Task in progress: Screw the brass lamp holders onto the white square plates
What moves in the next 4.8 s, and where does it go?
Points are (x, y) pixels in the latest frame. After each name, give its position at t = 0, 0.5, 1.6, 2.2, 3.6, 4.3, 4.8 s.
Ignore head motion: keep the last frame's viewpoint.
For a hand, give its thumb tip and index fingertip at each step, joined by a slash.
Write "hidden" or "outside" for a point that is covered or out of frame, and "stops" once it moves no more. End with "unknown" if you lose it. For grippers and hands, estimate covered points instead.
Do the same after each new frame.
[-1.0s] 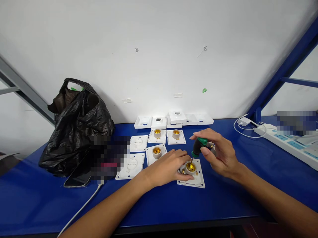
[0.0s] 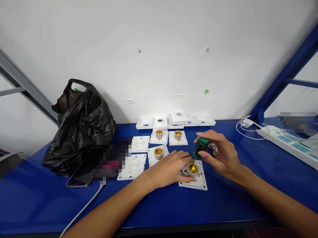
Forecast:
green and black screwdriver: (200, 148) (201, 147) (216, 130) (206, 134) (211, 142) (205, 148) (203, 149)
small metal screw: hidden hidden hidden hidden (196, 168) (192, 174) hidden
right hand: (197, 152)/(196, 136) (197, 149)/(199, 135) (211, 127)/(219, 117) (200, 134)/(202, 124) (208, 137)/(215, 129) (199, 147)/(208, 134) (197, 149)/(204, 135)

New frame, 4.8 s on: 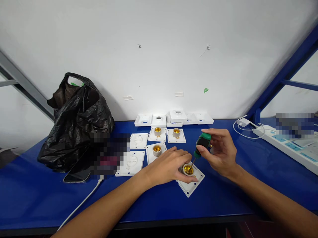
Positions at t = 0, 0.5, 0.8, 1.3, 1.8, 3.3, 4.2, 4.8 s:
green and black screwdriver: (201, 146) (202, 148) (207, 141) (211, 135) (219, 128) stops
left hand: (198, 182)/(186, 168) (194, 184)/(189, 167) (196, 182)/(187, 168) (193, 166)/(189, 168) (191, 147)/(187, 149) stops
right hand: (196, 147)/(203, 133) (195, 150)/(203, 134) (202, 138)/(210, 128) (210, 129)/(219, 123) (221, 121)/(231, 117) (225, 121)/(235, 116) stops

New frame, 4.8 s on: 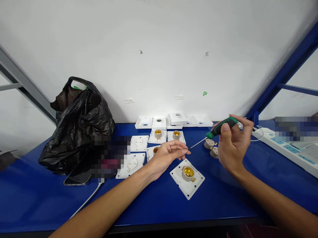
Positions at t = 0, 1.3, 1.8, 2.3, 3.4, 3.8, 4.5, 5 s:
green and black screwdriver: (219, 129) (219, 129) (218, 129) (217, 131) (209, 140) (202, 146) (199, 147) (198, 147)
small metal screw: (189, 149) (189, 149) (189, 149) (188, 149) (189, 168) (189, 171) hidden hidden
left hand: (190, 151)/(188, 150) (191, 152)/(188, 150) (192, 152)/(188, 151) (191, 151)/(186, 150) (194, 158)/(189, 156) (196, 163)/(190, 162) (194, 164)/(190, 163) (198, 157)/(194, 162)
right hand: (224, 125)/(232, 119) (223, 125)/(233, 119) (222, 125)/(231, 118) (219, 127)/(230, 120) (211, 136)/(216, 127) (199, 144)/(204, 132) (196, 148)/(198, 133) (194, 149)/(197, 132)

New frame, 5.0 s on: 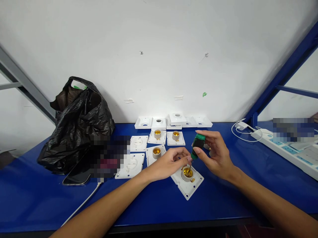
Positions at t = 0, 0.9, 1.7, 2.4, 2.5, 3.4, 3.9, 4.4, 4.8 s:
left hand: (197, 157)/(193, 163) (195, 188)/(196, 177) stops

